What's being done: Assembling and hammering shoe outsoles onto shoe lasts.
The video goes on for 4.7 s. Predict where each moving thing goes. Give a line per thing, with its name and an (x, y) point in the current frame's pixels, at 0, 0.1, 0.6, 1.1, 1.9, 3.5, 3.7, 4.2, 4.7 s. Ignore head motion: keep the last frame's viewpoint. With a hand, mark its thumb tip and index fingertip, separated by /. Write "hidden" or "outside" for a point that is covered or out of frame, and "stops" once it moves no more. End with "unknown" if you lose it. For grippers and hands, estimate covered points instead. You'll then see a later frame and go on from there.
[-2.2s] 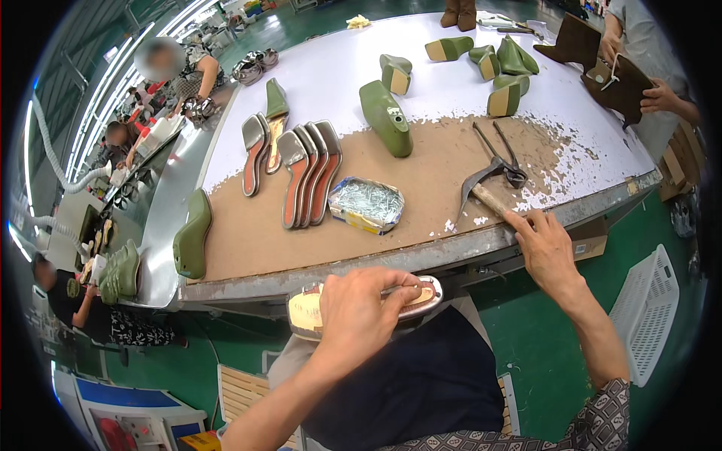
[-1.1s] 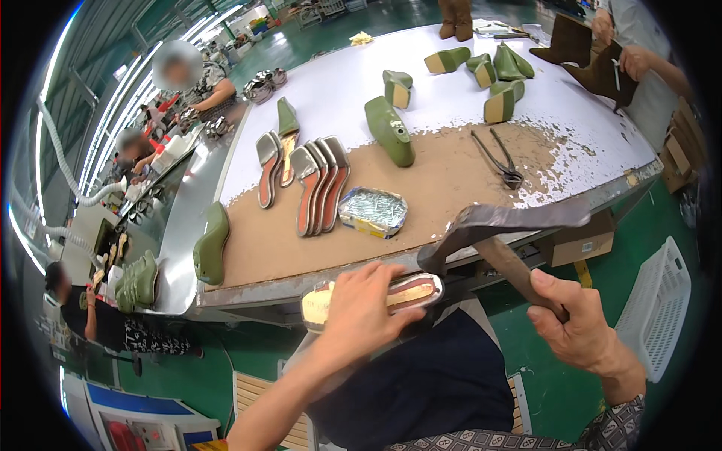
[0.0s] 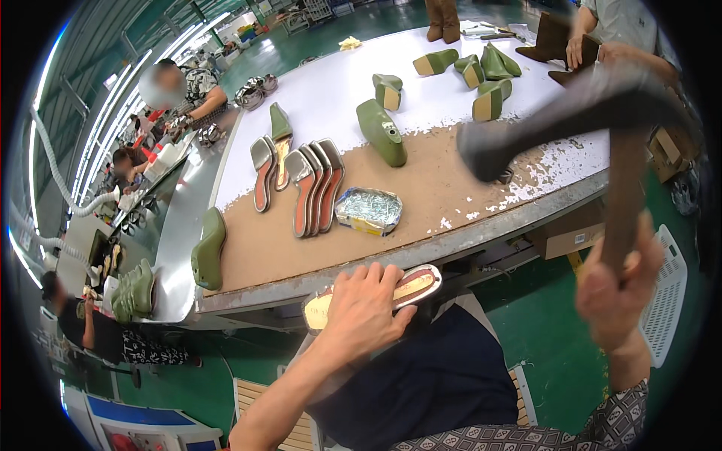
wooden-handled cobbler's hammer: (620, 152) (460, 262) (471, 236) (460, 266) (547, 254) (361, 191) (367, 182) (471, 180) (471, 180)
green shoe last with sole: (372, 297) (374, 294) (369, 297) (369, 302) (356, 308) (356, 308) (356, 308) (384, 301) (282, 234)
green shoe last with sole: (208, 249) (208, 249) (208, 249) (208, 249) (207, 241) (221, 241) (216, 240) (202, 247) (203, 257)
left hand: (408, 311)/(393, 281) (412, 309)/(399, 280) (407, 307)/(392, 279) (410, 311)/(392, 280) (229, 259)/(204, 235) (238, 229)/(251, 220) (229, 233)/(237, 230) (221, 266)/(194, 254) (217, 284)/(207, 264)
right hand: (591, 270)/(612, 220) (504, 311)/(496, 277) (505, 296)/(499, 256) (489, 329)/(487, 283) (552, 306)/(561, 267) (385, 276)/(377, 226) (407, 234)/(383, 198) (441, 301)/(424, 257) (311, 227)/(312, 232)

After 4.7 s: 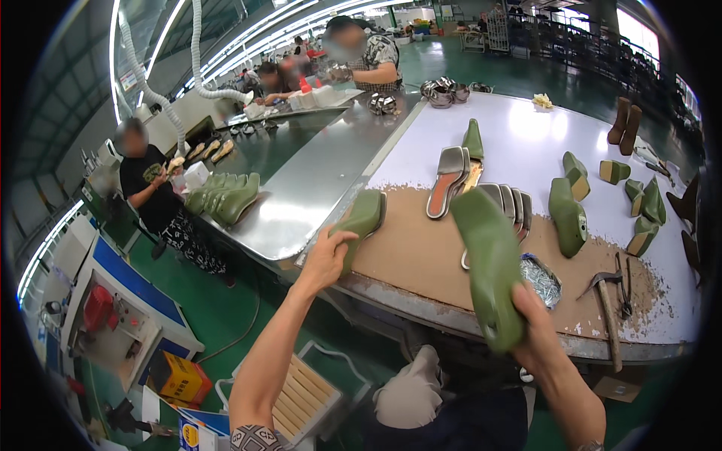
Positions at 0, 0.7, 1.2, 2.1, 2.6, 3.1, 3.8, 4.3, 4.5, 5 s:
green shoe last with sole: (492, 268) (356, 224) (268, 189) (271, 196) stops
green shoe last with sole: (360, 221) (336, 208) (255, 186) (256, 193) stops
green shoe last: (567, 216) (567, 216) (567, 216) (567, 216) (567, 216) (567, 216) (592, 250) (567, 291) (529, 294) (519, 297)
orange and silver sole: (446, 182) (446, 182) (446, 182) (435, 174) (452, 180) (451, 187) (425, 161) (420, 239) (426, 240) (480, 276)
orange and silver sole: (459, 182) (459, 182) (459, 182) (436, 181) (453, 187) (447, 194) (422, 173) (419, 245) (426, 249) (440, 242)
orange and silver sole with yellow underside: (472, 176) (472, 176) (472, 176) (472, 176) (466, 191) (463, 197) (457, 207) stops
left hand: (347, 250)/(349, 226) (331, 244)/(316, 232) (267, 205)/(248, 193) (417, 204)/(412, 176) (453, 201)/(437, 187) (437, 213)/(424, 193) (441, 164)/(409, 184) (398, 233)/(414, 233) (406, 233)/(418, 229) (495, 257)/(529, 265)
right hand: (522, 280)/(500, 277) (427, 306)/(427, 287) (435, 320)/(429, 297) (419, 314)/(420, 297) (421, 314)/(423, 298) (437, 315)/(437, 296) (606, 263)/(594, 250) (589, 316)/(581, 291) (552, 320)/(550, 296) (533, 359)/(563, 315)

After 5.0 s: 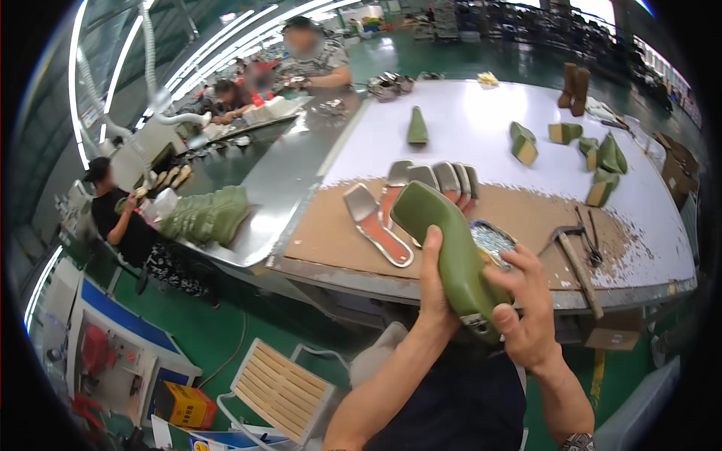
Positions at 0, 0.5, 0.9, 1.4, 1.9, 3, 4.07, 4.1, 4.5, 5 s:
wooden-handled cobbler's hammer: (573, 260) (573, 260) (573, 260) (573, 260) (573, 260) (588, 286) (559, 305) (561, 299) (567, 298) (552, 316)
green shoe last: (453, 257) (479, 303) (459, 327) (470, 326) (466, 327) (470, 318) (467, 318) stops
orange and silver sole: (417, 245) (499, 276) (470, 306) (472, 307) (473, 308) (498, 309) (494, 314) stops
left hand: (421, 225)/(459, 227) (440, 247)/(428, 229) (476, 246)/(476, 236) (492, 235)/(490, 230) (515, 266)/(518, 253) (506, 318)/(505, 312) (496, 334)/(485, 306) (495, 334)/(483, 306) (496, 332)/(483, 304) (496, 334)/(487, 281)
right hand: (482, 311)/(499, 264) (508, 331)/(526, 296) (493, 344)/(499, 315) (495, 342)/(504, 312) (495, 344)/(500, 316) (597, 350)/(602, 318) (575, 358)/(580, 325) (574, 354)/(577, 323) (564, 356)/(574, 322) (549, 369)/(562, 334)

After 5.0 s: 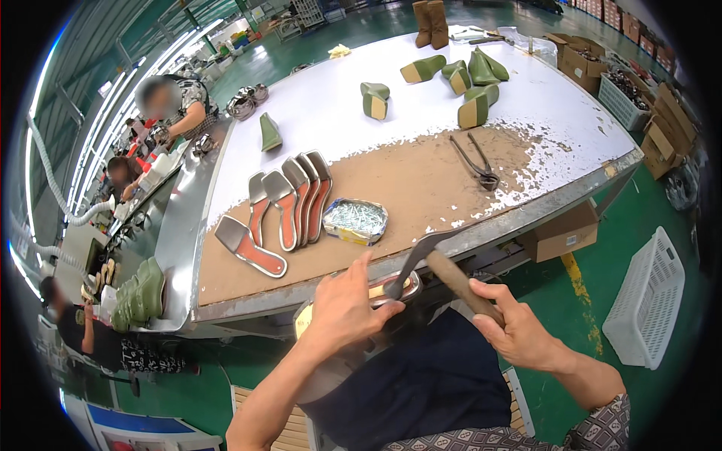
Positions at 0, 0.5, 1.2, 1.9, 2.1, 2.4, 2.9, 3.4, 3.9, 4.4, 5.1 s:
wooden-handled cobbler's hammer: (448, 271) (476, 246) (470, 188) (493, 188) stops
green shoe last: (358, 304) (363, 304) (176, 253) (182, 277) stops
green shoe last: (477, 106) (477, 106) (477, 106) (477, 106) (477, 106) (479, 96) (405, 126) (384, 140) stops
green shoe last: (423, 69) (423, 69) (423, 69) (423, 69) (423, 69) (423, 69) (423, 69) (425, 70) (432, 75) (424, 121) (424, 121)
green shoe last: (457, 77) (457, 77) (457, 77) (457, 77) (457, 77) (457, 77) (457, 77) (457, 77) (476, 81) (461, 103) (327, 267)
orange and silver sole: (283, 210) (283, 210) (283, 210) (283, 210) (286, 204) (288, 197) (246, 217) (253, 227) (261, 237) (270, 248) (299, 216)
left hand: (401, 306)/(368, 257) (405, 307)/(357, 245) (166, 268)/(157, 269) (303, 231)/(292, 219) (303, 230)/(285, 218) (287, 226)/(264, 202) (268, 237)/(267, 226) (268, 280)/(259, 271) (264, 265)/(256, 257) (291, 253)/(299, 240) (333, 245)/(397, 240)
right hand: (476, 325)/(474, 283) (485, 311)/(490, 271) (508, 213)/(498, 199) (413, 127)/(425, 116) (385, 130)/(387, 114) (474, 116)/(491, 91) (420, 133)/(421, 110) (415, 71)/(427, 64) (465, 86)/(467, 70) (489, 125)/(497, 114) (323, 189)/(333, 152)

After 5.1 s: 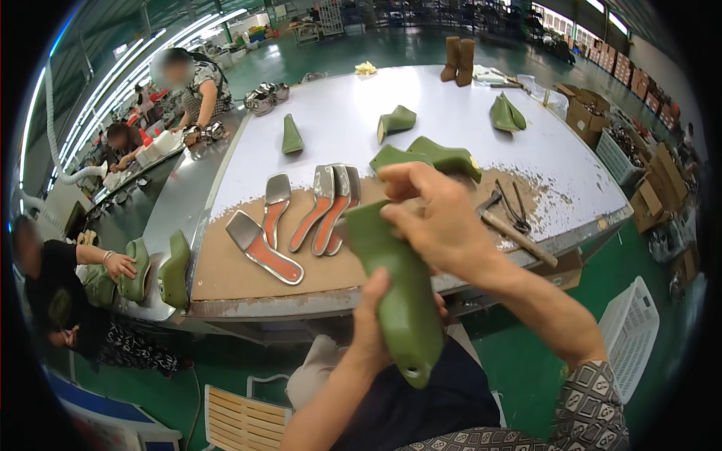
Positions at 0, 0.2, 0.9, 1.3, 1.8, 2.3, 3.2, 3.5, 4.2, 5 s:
wooden-handled cobbler's hammer: (505, 229) (505, 229) (505, 229) (505, 229) (505, 229) (494, 222) (460, 300) (504, 271) (494, 297) (461, 302)
green shoe last: (395, 288) (359, 291) (374, 334) (377, 331) (383, 325) (388, 323) (383, 323) (384, 321) (383, 325) (379, 328)
orange and silver sole: (344, 233) (397, 274) (371, 320) (371, 324) (378, 320) (383, 319) (382, 321) (383, 319) (385, 323) (382, 325)
small metal nail: hidden hidden hidden hidden (408, 294) (420, 306) hidden hidden hidden hidden
left hand: (375, 266)/(426, 267) (334, 263)/(386, 252) (323, 268)/(329, 251) (371, 238)/(367, 235) (404, 301)/(401, 297) (416, 308)/(410, 303) (414, 314)/(410, 310) (405, 341)/(397, 297) (407, 340)/(398, 308) (412, 334)/(397, 309)
right hand: (378, 212)/(387, 178) (387, 315)/(395, 258) (422, 328)/(406, 302) (418, 327)/(401, 304) (414, 337)/(406, 298) (523, 246)/(511, 229) (502, 344)/(492, 313) (528, 332)/(535, 297) (514, 347)/(520, 313) (500, 345)/(492, 314)

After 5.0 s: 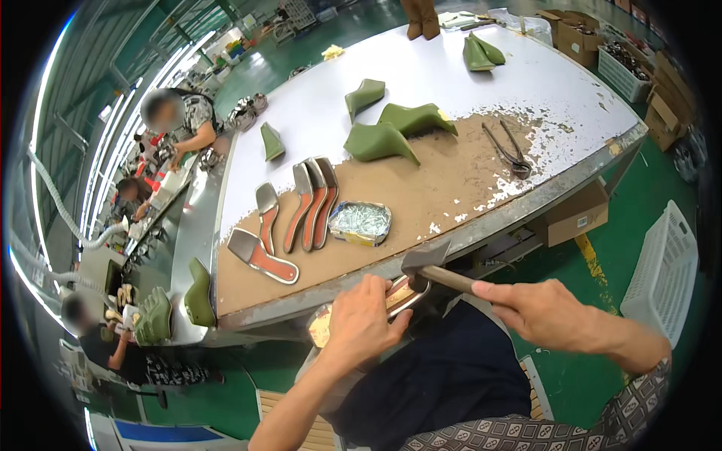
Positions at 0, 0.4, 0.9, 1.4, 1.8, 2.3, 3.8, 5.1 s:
wooden-handled cobbler's hammer: (442, 274) (494, 192) (515, 226) (529, 234) (521, 245) (508, 258) (505, 243) (443, 268)
left hand: (406, 313)/(386, 289) (407, 305)/(391, 276) (367, 239)/(371, 226) (353, 213)/(346, 212) (383, 288)/(383, 275) (394, 289)/(394, 288) (396, 321)/(381, 291) (398, 322)/(382, 297)
right hand: (498, 317)/(478, 284) (530, 279)/(533, 230) (538, 294)/(540, 254) (546, 302)/(551, 262) (538, 311)/(544, 272) (531, 320)/(535, 282) (533, 311)/(534, 272) (497, 320)/(482, 280)

